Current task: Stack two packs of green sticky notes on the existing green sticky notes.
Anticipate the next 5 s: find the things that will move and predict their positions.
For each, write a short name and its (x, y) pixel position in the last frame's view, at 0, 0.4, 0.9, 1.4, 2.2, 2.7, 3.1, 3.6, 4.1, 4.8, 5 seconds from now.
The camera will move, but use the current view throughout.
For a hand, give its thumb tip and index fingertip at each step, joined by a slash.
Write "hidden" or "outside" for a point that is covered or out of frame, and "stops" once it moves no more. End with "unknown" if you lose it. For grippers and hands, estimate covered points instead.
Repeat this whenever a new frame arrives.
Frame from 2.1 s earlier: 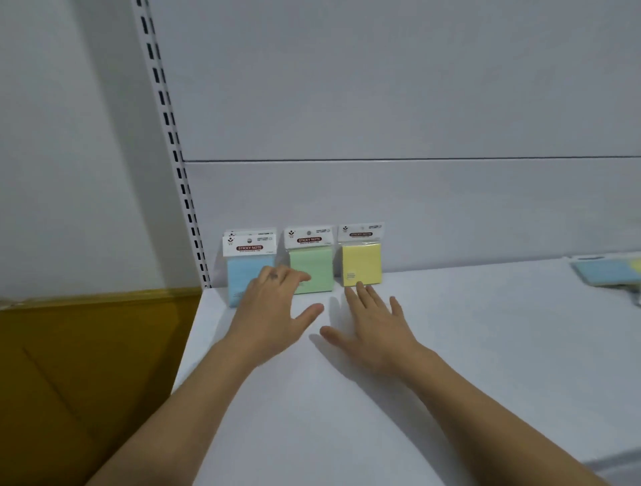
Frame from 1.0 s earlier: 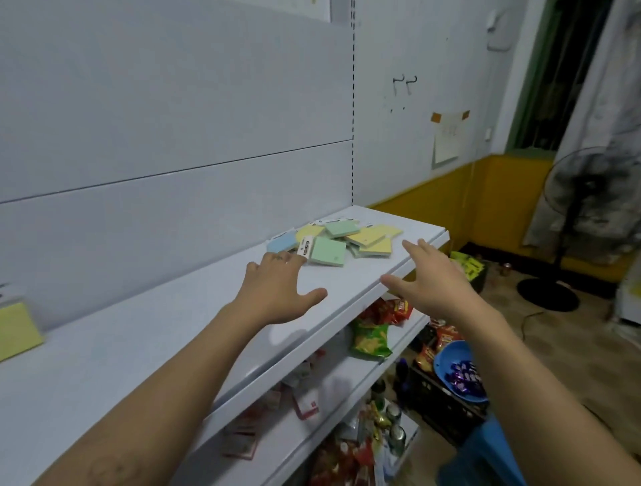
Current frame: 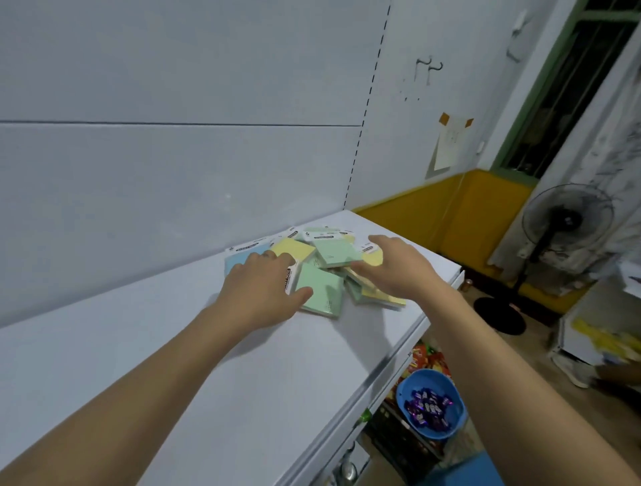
green sticky note pack: (316, 289) (316, 289) (316, 287) (312, 289) (294, 244) (224, 244) (35, 309) hidden hidden hidden hidden
green sticky note pack: (335, 250) (335, 250) (348, 246) (366, 252) (385, 214) (357, 203) (290, 216) hidden hidden hidden hidden
left hand: (312, 281)/(294, 252) (312, 271)/(286, 253) (334, 284)/(280, 308) (317, 300)/(297, 291) (285, 259)/(280, 248) (212, 260)/(199, 253) outside unknown
right hand: (349, 260)/(369, 233) (323, 243)/(340, 226) (340, 258)/(348, 235) (349, 251)/(361, 242) (359, 216)/(367, 212) (326, 210)/(328, 201) (250, 221)/(247, 201) outside unknown

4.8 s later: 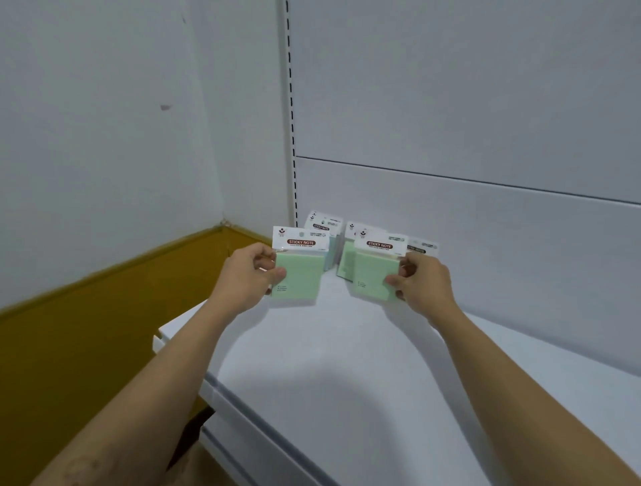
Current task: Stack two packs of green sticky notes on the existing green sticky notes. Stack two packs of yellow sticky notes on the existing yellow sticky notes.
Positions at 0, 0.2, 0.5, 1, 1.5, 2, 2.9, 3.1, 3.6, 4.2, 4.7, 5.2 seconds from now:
green sticky note pack: (298, 264) (301, 252) (316, 239) (326, 255) (332, 258) (338, 265) (352, 258) (351, 257) (351, 257) (351, 257) hidden hidden
green sticky note pack: (378, 264) (345, 246) (313, 233) (297, 227) (286, 216) (286, 216) hidden hidden hidden hidden hidden hidden
left hand: (283, 271)/(277, 263) (285, 257)/(280, 249) (298, 242)/(295, 236) (312, 256)/(310, 249) (317, 260)/(315, 253) (322, 269)/(321, 261) (318, 308)/(324, 278) (321, 306)/(323, 277) (354, 302)/(363, 281) outside outside outside
right hand: (388, 283)/(401, 279) (368, 270)/(380, 266) (361, 265)/(371, 252) (361, 266)/(376, 256) (365, 257)/(379, 250) (338, 285)/(347, 280) (354, 271)/(371, 260) (354, 275)/(370, 265) (407, 320)/(441, 296) outside unknown

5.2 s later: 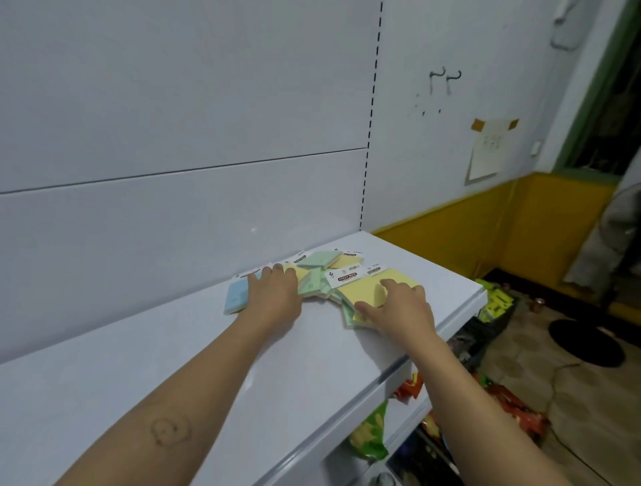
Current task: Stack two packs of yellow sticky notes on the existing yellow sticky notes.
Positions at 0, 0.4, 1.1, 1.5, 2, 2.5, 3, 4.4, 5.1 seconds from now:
yellow sticky note pack: (295, 272) (301, 272) (305, 281) (309, 289) (316, 300) (316, 300) (303, 259) outside outside
yellow sticky note pack: (361, 289) (366, 288) (373, 288) (373, 288) (373, 292) (380, 287) (387, 256) outside outside
left hand: (295, 292)/(288, 279) (289, 289)/(296, 281) (312, 285)/(299, 276) (312, 265)/(303, 274) (320, 307)/(296, 280) (311, 307)/(299, 300) (289, 271)/(288, 261) outside outside
right hand: (357, 298)/(383, 280) (356, 300)/(389, 285) (353, 303)/(390, 299) (353, 302)/(390, 297) (370, 297)/(395, 291) (380, 302)/(397, 297) (391, 271)/(402, 264) outside outside

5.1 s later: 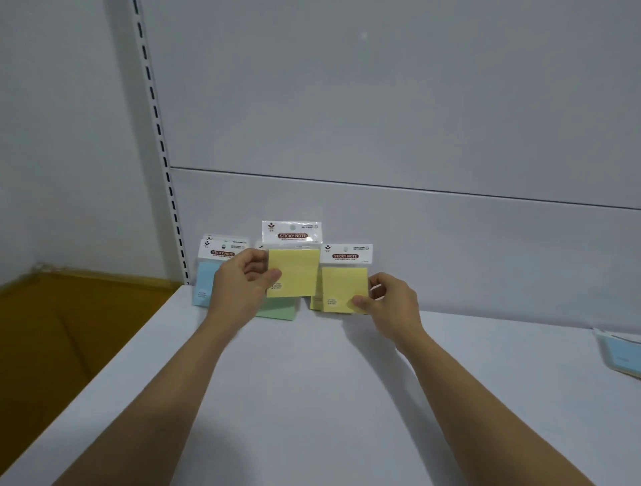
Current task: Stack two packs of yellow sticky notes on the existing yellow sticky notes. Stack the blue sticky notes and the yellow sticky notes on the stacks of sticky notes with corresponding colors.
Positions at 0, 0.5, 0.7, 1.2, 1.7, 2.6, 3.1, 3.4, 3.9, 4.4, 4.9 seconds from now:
yellow sticky note pack: (292, 260) (284, 269) (298, 278) (308, 289) (314, 291) (333, 287) stops
yellow sticky note pack: (346, 280) (318, 278) (321, 277) (330, 274) (330, 274) hidden hidden hidden hidden hidden hidden
blue sticky note pack: (623, 353) (623, 353) (623, 353) (623, 353) (623, 353) (623, 353) (623, 353) (623, 353) (623, 353) (623, 353) (636, 357)
left hand: (278, 274)/(272, 261) (269, 283)/(263, 271) (281, 291)/(276, 279) (293, 302)/(287, 289) (296, 301)/(292, 288) (334, 394)/(325, 334) (335, 395)/(326, 335) (338, 383)/(329, 328) (417, 352)/(406, 307) (617, 362)/(590, 319) outside/(619, 334)
right hand: (353, 300)/(363, 295) (340, 301)/(353, 291) (338, 301)/(353, 290) (349, 304)/(361, 281) (319, 316)/(329, 302) (341, 305)/(354, 292) (339, 311)/(352, 317) (338, 311)/(357, 302) (451, 340)/(465, 304) outside outside

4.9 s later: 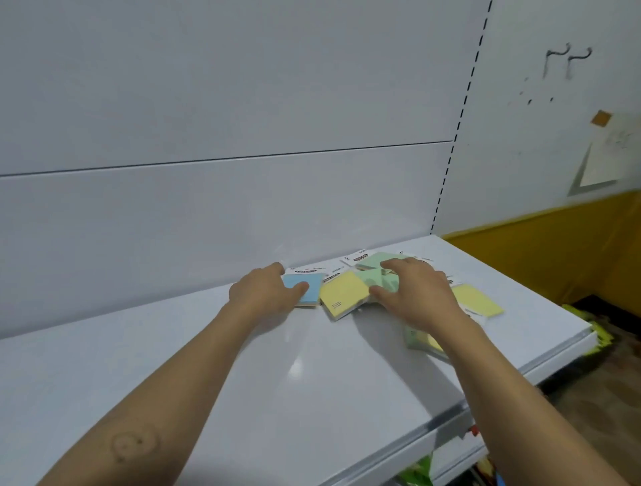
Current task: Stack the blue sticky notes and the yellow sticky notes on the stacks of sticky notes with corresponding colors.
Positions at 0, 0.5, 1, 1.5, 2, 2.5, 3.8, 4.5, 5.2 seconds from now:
blue sticky note pack: (303, 286) (302, 286) (299, 283) (308, 283) (308, 275) (271, 219) outside outside outside
yellow sticky note pack: (344, 292) (336, 285) (338, 285) (354, 268) (371, 273) (345, 203) outside outside outside
left hand: (303, 282)/(282, 271) (311, 294)/(280, 278) (312, 295)/(282, 280) (299, 287)/(292, 278) (296, 286)/(290, 275) (257, 236)/(249, 224) outside outside outside
right hand: (371, 283)/(380, 260) (328, 297)/(355, 278) (326, 301)/(354, 275) (369, 271)/(378, 258) (381, 283)/(397, 277) (353, 215)/(363, 211) outside outside outside

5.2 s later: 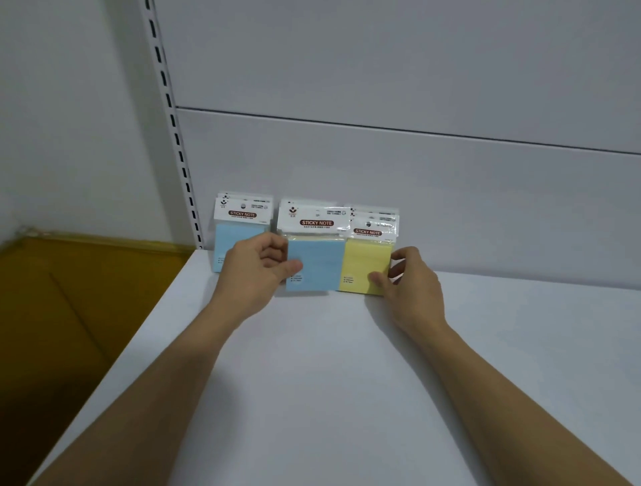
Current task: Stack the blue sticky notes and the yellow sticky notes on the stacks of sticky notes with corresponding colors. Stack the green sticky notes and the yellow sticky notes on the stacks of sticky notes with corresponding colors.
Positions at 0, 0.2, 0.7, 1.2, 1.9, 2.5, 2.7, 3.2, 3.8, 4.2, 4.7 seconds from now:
blue sticky note pack: (314, 248) (317, 251) (311, 252) (275, 240) (240, 242) (239, 244) (239, 244) (243, 241) (243, 241) hidden hidden
left hand: (301, 267)/(291, 252) (302, 267)/(293, 253) (298, 268)/(289, 253) (258, 256)/(252, 244) (222, 249)/(219, 235) (219, 245)/(211, 233) (220, 246)/(209, 233) (267, 248)/(256, 229) (437, 288)/(425, 250) (635, 302)/(617, 259) outside
right hand: (374, 271)/(390, 258) (374, 275)/(395, 257) (378, 276)/(392, 263) (334, 272)/(355, 234) (265, 369)/(279, 303) (264, 369)/(279, 305) (263, 370)/(280, 305) (267, 371)/(281, 310) (502, 297)/(519, 249) outside outside

